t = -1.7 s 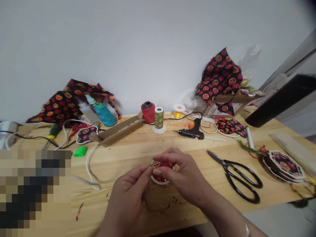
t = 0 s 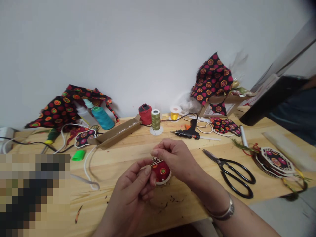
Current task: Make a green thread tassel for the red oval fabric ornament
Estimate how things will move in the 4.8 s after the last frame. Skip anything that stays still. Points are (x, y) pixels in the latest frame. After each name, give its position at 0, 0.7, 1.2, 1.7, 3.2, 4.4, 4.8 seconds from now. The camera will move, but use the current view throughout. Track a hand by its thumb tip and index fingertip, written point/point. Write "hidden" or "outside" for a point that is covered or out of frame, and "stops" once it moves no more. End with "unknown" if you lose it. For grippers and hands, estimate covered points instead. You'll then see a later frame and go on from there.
green thread bundle: (153, 162) (155, 157) (153, 158) (153, 158) (146, 158) (149, 165) (158, 165)
left hand: (153, 167)/(154, 161) (148, 165)/(152, 160) (152, 162)/(152, 155) (154, 162)/(155, 159) (146, 152)/(145, 149) (130, 196)/(132, 201) (131, 184)/(141, 175)
right hand: (152, 151)/(156, 158) (157, 143)/(164, 153) (153, 150)/(156, 158) (151, 151)/(153, 158) (147, 159)/(144, 160) (159, 137)/(158, 143) (157, 148)/(159, 155)

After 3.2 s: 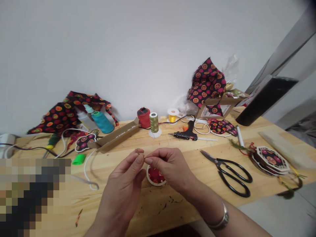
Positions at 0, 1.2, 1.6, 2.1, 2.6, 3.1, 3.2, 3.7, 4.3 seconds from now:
black-handled scissors: (225, 168) (225, 168) (225, 168) (225, 168) (225, 168) (225, 168) (225, 168) (220, 164) (223, 167)
green thread bundle: (144, 159) (147, 166) (156, 166) (152, 165) (152, 178) (152, 191) (152, 191) (150, 188) (150, 189)
left hand: (144, 154)/(144, 151) (129, 196)/(131, 201) (130, 185)/(140, 176) (155, 158)/(159, 155) (157, 162)/(158, 164) (155, 162)/(159, 162) (155, 162)/(158, 163) (151, 160)/(154, 161) (151, 160)/(152, 161)
right hand: (145, 160)/(142, 161) (156, 139)/(156, 145) (155, 150)/(157, 156) (154, 156)/(156, 161) (156, 156)/(156, 162) (155, 156)/(156, 160) (155, 154)/(156, 158) (221, 168)/(216, 162) (228, 178)/(226, 169)

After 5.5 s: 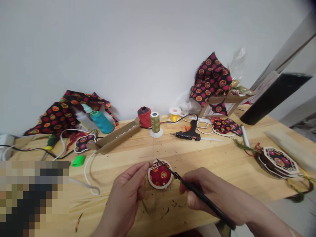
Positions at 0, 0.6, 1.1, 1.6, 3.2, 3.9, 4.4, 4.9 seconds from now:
black-handled scissors: (190, 187) (178, 182) (179, 181) (214, 174) (217, 175) stops
green thread bundle: (145, 194) (145, 203) (145, 203) (138, 195) (136, 173) (135, 200) (137, 188) (145, 190)
left hand: (150, 163)/(152, 163) (153, 167)/(157, 168) (151, 166)/(155, 167) (142, 166)/(146, 167) (133, 171)/(140, 171) (136, 171)/(143, 172) (141, 167)/(148, 170) (151, 169)/(152, 167)
right hand: (182, 201)/(186, 199) (172, 195)/(186, 192) (174, 195)/(180, 201) (225, 181)/(218, 180) (140, 112)/(138, 115) unknown

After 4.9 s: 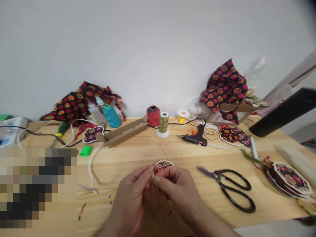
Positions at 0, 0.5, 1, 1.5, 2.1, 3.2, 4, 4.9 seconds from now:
green thread bundle: (152, 188) (153, 189) (153, 190) (152, 194) (157, 201) (163, 183) (166, 174) (165, 185)
left hand: (159, 168)/(160, 166) (157, 167)/(159, 167) (158, 168)/(159, 174) (157, 168)/(156, 180) (165, 177)/(168, 180) (165, 177)/(167, 187) (164, 178)/(168, 181) (167, 180)/(171, 182)
right hand: (154, 177)/(156, 184) (156, 180)/(157, 185) (156, 188)/(157, 192) (157, 191)/(153, 192) (160, 179)/(159, 176) (164, 165)/(168, 174) (166, 161)/(168, 169) (162, 175)/(165, 179)

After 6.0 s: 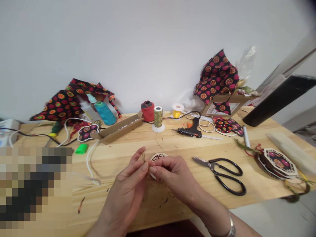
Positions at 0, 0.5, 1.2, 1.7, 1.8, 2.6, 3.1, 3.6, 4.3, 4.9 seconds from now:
black-handled scissors: (219, 170) (219, 170) (219, 170) (219, 170) (219, 170) (219, 170) (219, 170) (219, 170) (204, 182) (185, 204)
green thread bundle: (146, 161) (146, 163) (150, 169) (162, 178) (160, 182) (155, 195) (152, 202) (148, 202) (147, 198) (146, 197)
left hand: (148, 162)/(150, 160) (138, 159)/(138, 159) (129, 172)/(130, 176) (137, 228)/(149, 228) outside (159, 167)/(167, 167) (161, 172)/(163, 181) (156, 170)/(156, 180) (151, 164)/(151, 167) (147, 165)/(146, 165)
right hand: (149, 169)/(144, 172) (161, 162)/(161, 169) (171, 146)/(171, 151) (169, 154)/(169, 159) (168, 157)/(168, 163) (162, 168)/(163, 179) (164, 163)/(163, 171) (192, 153)/(189, 153) (204, 194)/(203, 191) (178, 225)/(185, 220)

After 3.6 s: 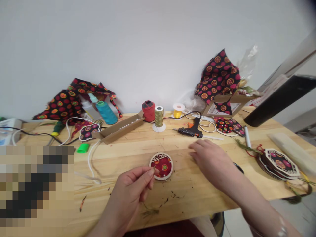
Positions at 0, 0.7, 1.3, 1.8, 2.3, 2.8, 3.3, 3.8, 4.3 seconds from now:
black-handled scissors: (238, 168) (204, 182) (186, 203) (179, 169) (178, 150) (176, 147) (182, 193) (175, 187) (176, 186)
left hand: (158, 169)/(158, 179) (152, 164)/(152, 166) (148, 164)/(148, 164) (155, 169)/(156, 168) (153, 169)/(156, 168) (152, 168)/(154, 167) (148, 163)/(149, 164) (153, 168)/(154, 174) (155, 169)/(156, 174)
right hand: (193, 153)/(190, 153) (205, 194)/(204, 191) (179, 225)/(186, 220) (159, 174)/(167, 169) (163, 159)/(167, 153) (165, 156)/(170, 148) (170, 212)/(180, 213) (161, 203)/(176, 203) (161, 199)/(174, 207)

